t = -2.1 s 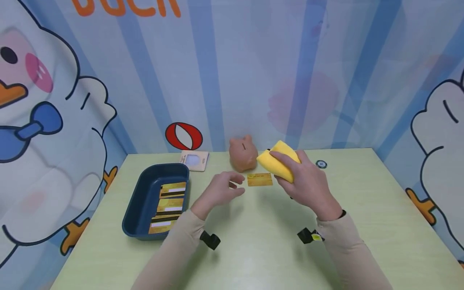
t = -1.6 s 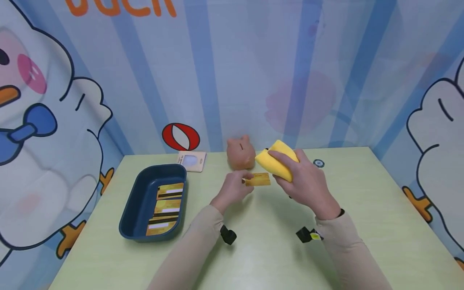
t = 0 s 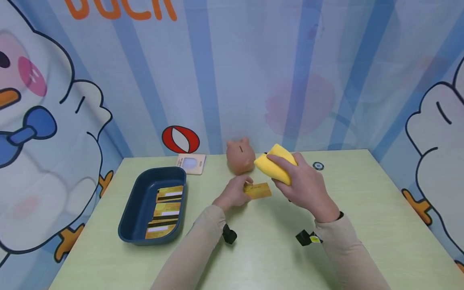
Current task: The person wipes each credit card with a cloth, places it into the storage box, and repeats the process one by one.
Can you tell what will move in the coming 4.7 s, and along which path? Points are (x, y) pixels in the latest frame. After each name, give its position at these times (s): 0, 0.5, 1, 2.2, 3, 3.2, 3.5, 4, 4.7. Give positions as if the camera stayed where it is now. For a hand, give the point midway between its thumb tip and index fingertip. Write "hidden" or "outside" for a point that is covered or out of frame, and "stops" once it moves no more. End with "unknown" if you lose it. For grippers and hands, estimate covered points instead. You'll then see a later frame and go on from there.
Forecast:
gold credit card: (257, 191) (256, 192) (251, 187) (247, 178) hidden hidden hidden hidden (242, 170)
folded yellow cloth: (276, 164) (276, 165) (276, 165) (265, 170) (253, 178) (252, 177) (252, 177) (254, 175) (263, 169)
left hand: (249, 186) (248, 189) (244, 184) (240, 171) (246, 173) (246, 172) (248, 172) (246, 170) (237, 164)
right hand: (268, 167) (267, 168) (267, 168) (258, 174) (247, 181) (244, 181) (245, 181) (248, 179) (256, 174)

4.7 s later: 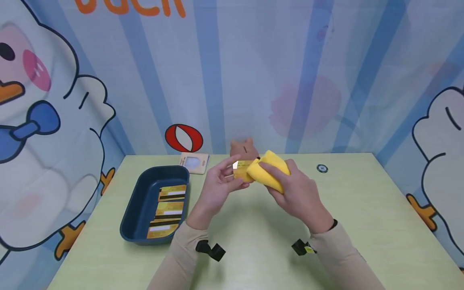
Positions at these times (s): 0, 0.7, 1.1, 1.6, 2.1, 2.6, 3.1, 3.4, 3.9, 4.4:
gold credit card: (246, 171) (246, 169) (246, 170) (246, 173) (249, 178) (249, 176) (248, 180) (245, 179) (241, 177) (237, 174)
folded yellow cloth: (268, 171) (275, 167) (278, 165) (279, 164) (276, 164) (271, 165) (262, 169) (255, 174) (252, 178) (257, 175)
left hand: (241, 165) (237, 163) (237, 164) (237, 166) (242, 173) (246, 177) (246, 171) (247, 171) (249, 172) (241, 170)
right hand: (261, 175) (267, 170) (270, 168) (270, 167) (268, 167) (263, 169) (254, 173) (248, 177) (247, 181) (252, 180)

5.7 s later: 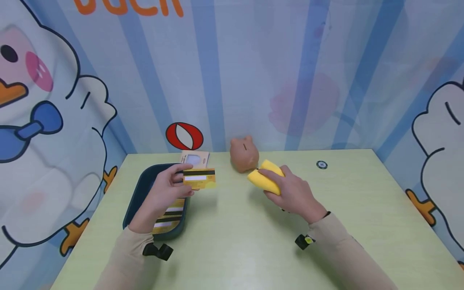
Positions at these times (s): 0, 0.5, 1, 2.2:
gold credit card: (199, 179) (172, 190) (166, 213) (165, 220)
folded yellow cloth: (266, 177) (272, 180) (282, 181) (295, 191)
left hand: (195, 174) (170, 182) (165, 199) (170, 212)
right hand: (260, 180) (265, 182) (273, 182) (285, 188)

